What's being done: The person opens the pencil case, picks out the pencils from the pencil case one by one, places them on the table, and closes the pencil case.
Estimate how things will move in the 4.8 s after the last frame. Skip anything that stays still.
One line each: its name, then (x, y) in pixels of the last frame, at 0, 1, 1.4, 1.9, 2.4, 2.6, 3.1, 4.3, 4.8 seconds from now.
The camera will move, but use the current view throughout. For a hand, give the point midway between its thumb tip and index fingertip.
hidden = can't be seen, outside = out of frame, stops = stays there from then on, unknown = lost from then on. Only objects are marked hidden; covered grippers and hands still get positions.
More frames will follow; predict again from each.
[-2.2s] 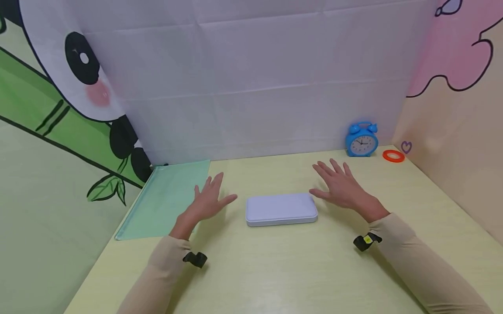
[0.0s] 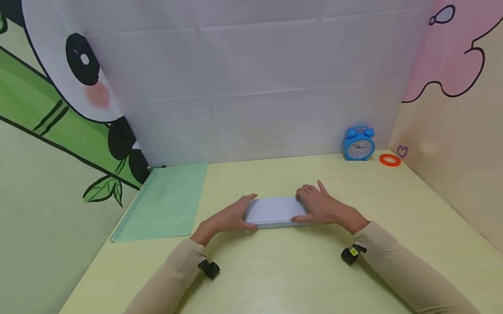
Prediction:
left hand: (251, 209) (249, 209) (251, 208) (252, 209) (253, 212) (253, 211) (252, 212) (241, 201) (240, 199)
right hand: (287, 209) (287, 207) (286, 207) (286, 209) (286, 209) (286, 209) (286, 206) (297, 185) (298, 184)

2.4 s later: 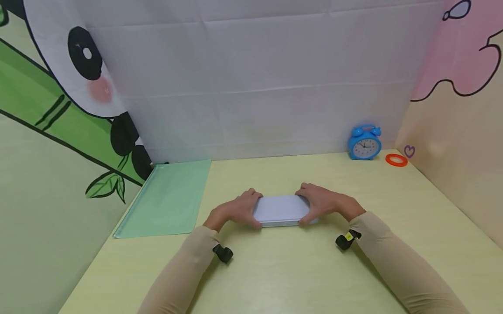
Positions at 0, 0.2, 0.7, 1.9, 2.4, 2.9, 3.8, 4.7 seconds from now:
left hand: (256, 211) (256, 210) (255, 211) (244, 200) (243, 197) (248, 206) stops
right hand: (289, 209) (289, 209) (290, 206) (302, 185) (302, 183) (300, 185) (302, 185) (284, 198)

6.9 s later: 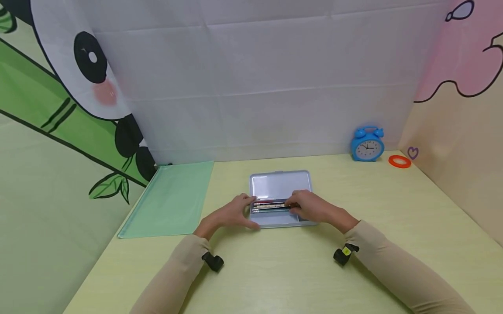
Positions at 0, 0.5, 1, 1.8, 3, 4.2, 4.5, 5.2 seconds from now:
teal pencil: (282, 210) (283, 209) (287, 204) (316, 192) (346, 191) (349, 200) stops
right hand: (281, 209) (283, 209) (288, 206) (315, 197) (339, 192) (341, 199) (341, 198) (335, 193)

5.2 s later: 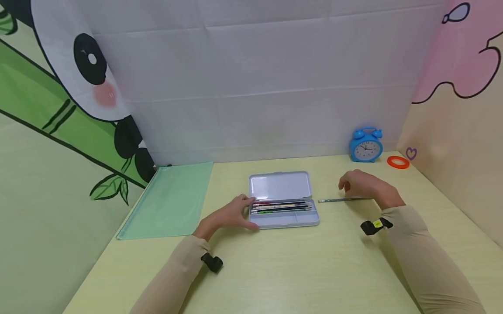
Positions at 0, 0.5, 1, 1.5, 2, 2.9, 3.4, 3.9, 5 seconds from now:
dark striped pencil: hidden hidden hidden hidden hidden (280, 202) (280, 202) hidden (316, 191)
right hand: (334, 193) (313, 196) (293, 204) (285, 203) (283, 203) (277, 205) (277, 205) unknown

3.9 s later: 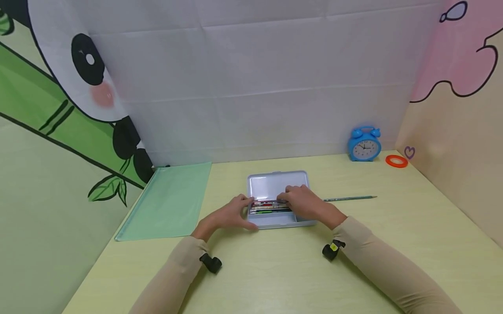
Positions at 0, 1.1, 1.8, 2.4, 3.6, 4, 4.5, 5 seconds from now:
dark striped pencil: hidden (314, 191) (349, 198) stops

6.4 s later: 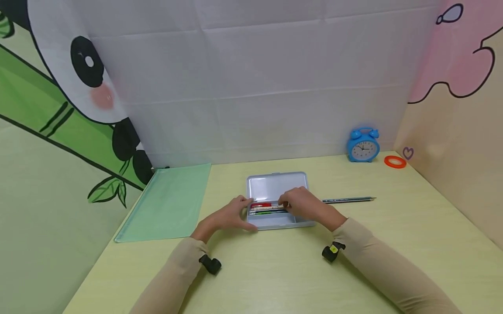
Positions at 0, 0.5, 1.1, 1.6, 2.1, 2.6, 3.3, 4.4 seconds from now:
black pencil: (279, 211) (279, 211) (279, 208) (279, 206) (290, 196) (310, 191) (335, 188) (347, 203)
right hand: (275, 207) (274, 207) (271, 204) (273, 204) (288, 197) (304, 193) (326, 191) (339, 201)

